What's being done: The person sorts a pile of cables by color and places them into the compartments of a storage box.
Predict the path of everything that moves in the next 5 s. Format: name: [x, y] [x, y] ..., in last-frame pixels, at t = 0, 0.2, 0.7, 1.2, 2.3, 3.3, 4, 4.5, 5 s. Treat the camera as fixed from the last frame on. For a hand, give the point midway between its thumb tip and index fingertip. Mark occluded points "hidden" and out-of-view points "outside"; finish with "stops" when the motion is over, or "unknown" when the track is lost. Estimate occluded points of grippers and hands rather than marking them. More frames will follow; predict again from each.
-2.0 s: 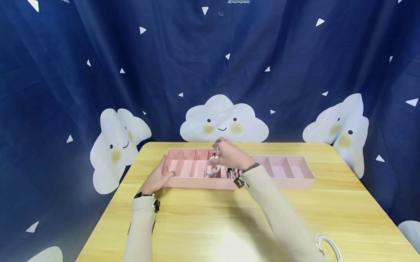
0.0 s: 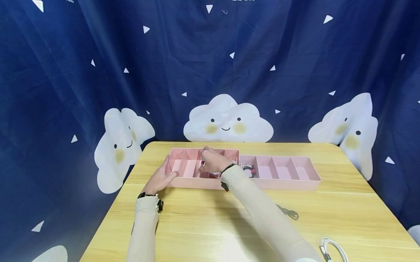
right hand: [200, 170] [200, 170] [200, 168] [201, 165] [216, 160] [250, 168] [269, 177] [275, 188] [279, 202]

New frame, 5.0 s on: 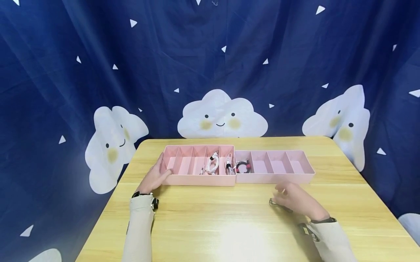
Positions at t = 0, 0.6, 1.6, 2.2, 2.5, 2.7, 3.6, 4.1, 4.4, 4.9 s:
dark gray bundled cable: [277, 204] [276, 204] [276, 203] [278, 198] [278, 196] [277, 195] [277, 192] [277, 190] stops
right hand: [273, 196] [276, 210] [278, 209] [279, 205] [280, 203] [280, 202] [281, 196] [282, 194] [282, 193] [283, 191]

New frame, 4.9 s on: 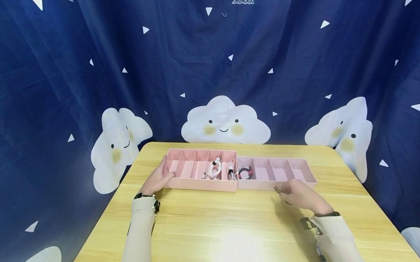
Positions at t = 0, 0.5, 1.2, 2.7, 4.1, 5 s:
dark gray bundled cable: [280, 192] [280, 189] [278, 185] [270, 172] [266, 169] [264, 170]
right hand: [285, 197] [284, 195] [279, 191] [271, 177] [265, 173] [263, 173]

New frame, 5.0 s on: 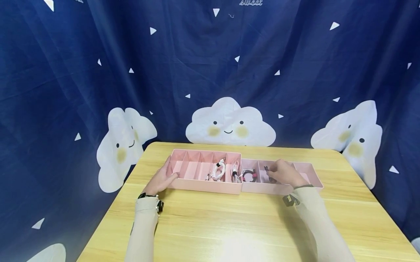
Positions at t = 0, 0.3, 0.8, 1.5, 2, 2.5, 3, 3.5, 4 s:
right hand: [268, 176] [268, 176] [270, 175] [280, 175] [291, 184] [301, 201] [312, 219] [318, 233] [317, 244]

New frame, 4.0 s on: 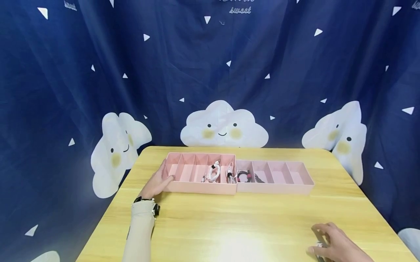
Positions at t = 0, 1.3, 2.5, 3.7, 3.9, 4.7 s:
white coiled cable: [324, 250] [315, 237] [287, 198] [268, 186] [265, 184] [256, 181]
right hand: [310, 239] [310, 238] [282, 201] [263, 186] [261, 185] [252, 181]

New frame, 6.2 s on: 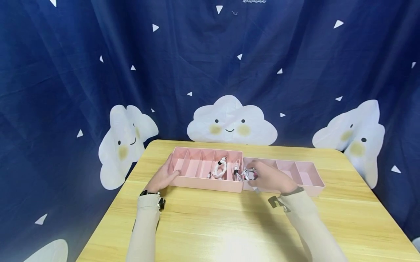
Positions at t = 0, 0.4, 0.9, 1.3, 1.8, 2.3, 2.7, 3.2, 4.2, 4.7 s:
white coiled cable: [251, 177] [246, 173] [238, 170] [232, 168] [224, 166] [219, 164] [213, 163] [208, 162] [205, 163] [205, 164]
right hand: [246, 176] [241, 174] [234, 170] [227, 169] [219, 166] [214, 166] [210, 162] [204, 160] [201, 162] [201, 162]

